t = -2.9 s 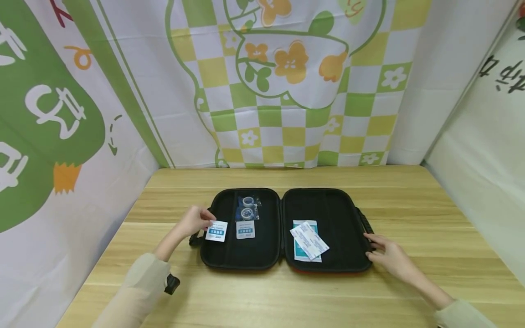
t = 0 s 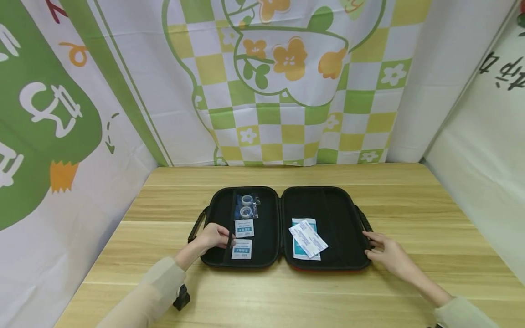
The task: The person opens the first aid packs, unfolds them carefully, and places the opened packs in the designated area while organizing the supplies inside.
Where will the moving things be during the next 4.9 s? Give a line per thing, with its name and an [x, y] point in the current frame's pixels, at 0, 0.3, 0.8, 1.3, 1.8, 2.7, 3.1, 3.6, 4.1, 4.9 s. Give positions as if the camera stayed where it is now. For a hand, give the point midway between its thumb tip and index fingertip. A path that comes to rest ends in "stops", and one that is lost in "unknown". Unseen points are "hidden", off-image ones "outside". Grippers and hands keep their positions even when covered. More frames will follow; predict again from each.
left hand: [239, 240] [239, 240] [237, 239] [229, 237] [220, 234] [211, 226] stops
right hand: [366, 240] [366, 240] [366, 239] [365, 239] [347, 228] [320, 234] [318, 236] [315, 238] stops

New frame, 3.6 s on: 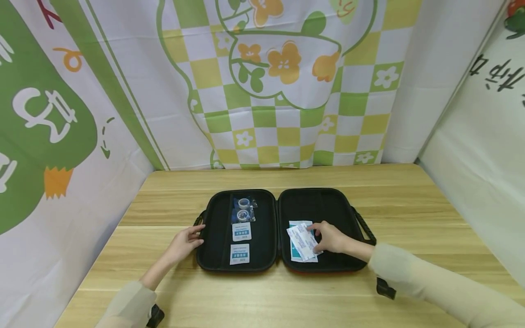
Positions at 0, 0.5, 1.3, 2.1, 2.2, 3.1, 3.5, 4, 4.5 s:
white bandage strip pack: [304, 241] [301, 240] [302, 239] [309, 227] [312, 224] [338, 205] [342, 207] [337, 207] [336, 207]
right hand: [313, 240] [309, 235] [310, 239] [319, 224] [321, 220] [346, 204] [353, 206] [349, 205] [348, 206]

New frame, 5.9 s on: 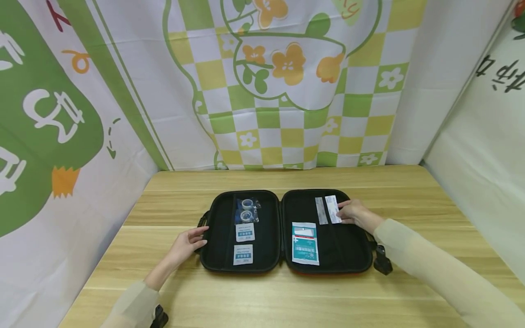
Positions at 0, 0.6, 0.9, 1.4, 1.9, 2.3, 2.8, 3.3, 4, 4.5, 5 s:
white bandage strip pack: [328, 210] [324, 213] [319, 213] [314, 214] stops
right hand: [337, 212] [335, 215] [331, 214] [328, 212] [328, 210] [334, 204] [324, 204] [314, 217] [309, 226] [308, 230] [308, 231]

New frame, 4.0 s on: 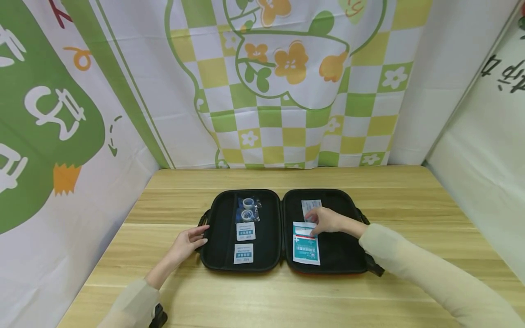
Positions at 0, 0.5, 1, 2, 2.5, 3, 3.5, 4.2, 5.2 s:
teal and white medical pouch: [306, 243] [306, 244] [305, 244] [304, 239] [306, 236] [324, 229] [345, 227] [359, 235] [352, 241]
right hand: [310, 226] [309, 229] [310, 231] [310, 221] [313, 219] [330, 212] [350, 210] [361, 219] [355, 225]

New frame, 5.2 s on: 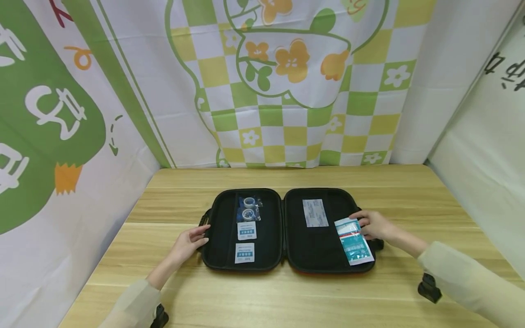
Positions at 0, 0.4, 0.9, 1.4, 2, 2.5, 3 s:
teal and white medical pouch: [354, 241] [351, 238] [341, 243] [337, 246] [327, 247] [322, 246] [322, 246]
right hand: [357, 225] [355, 224] [348, 230] [343, 230] [339, 230] [333, 231] [334, 231]

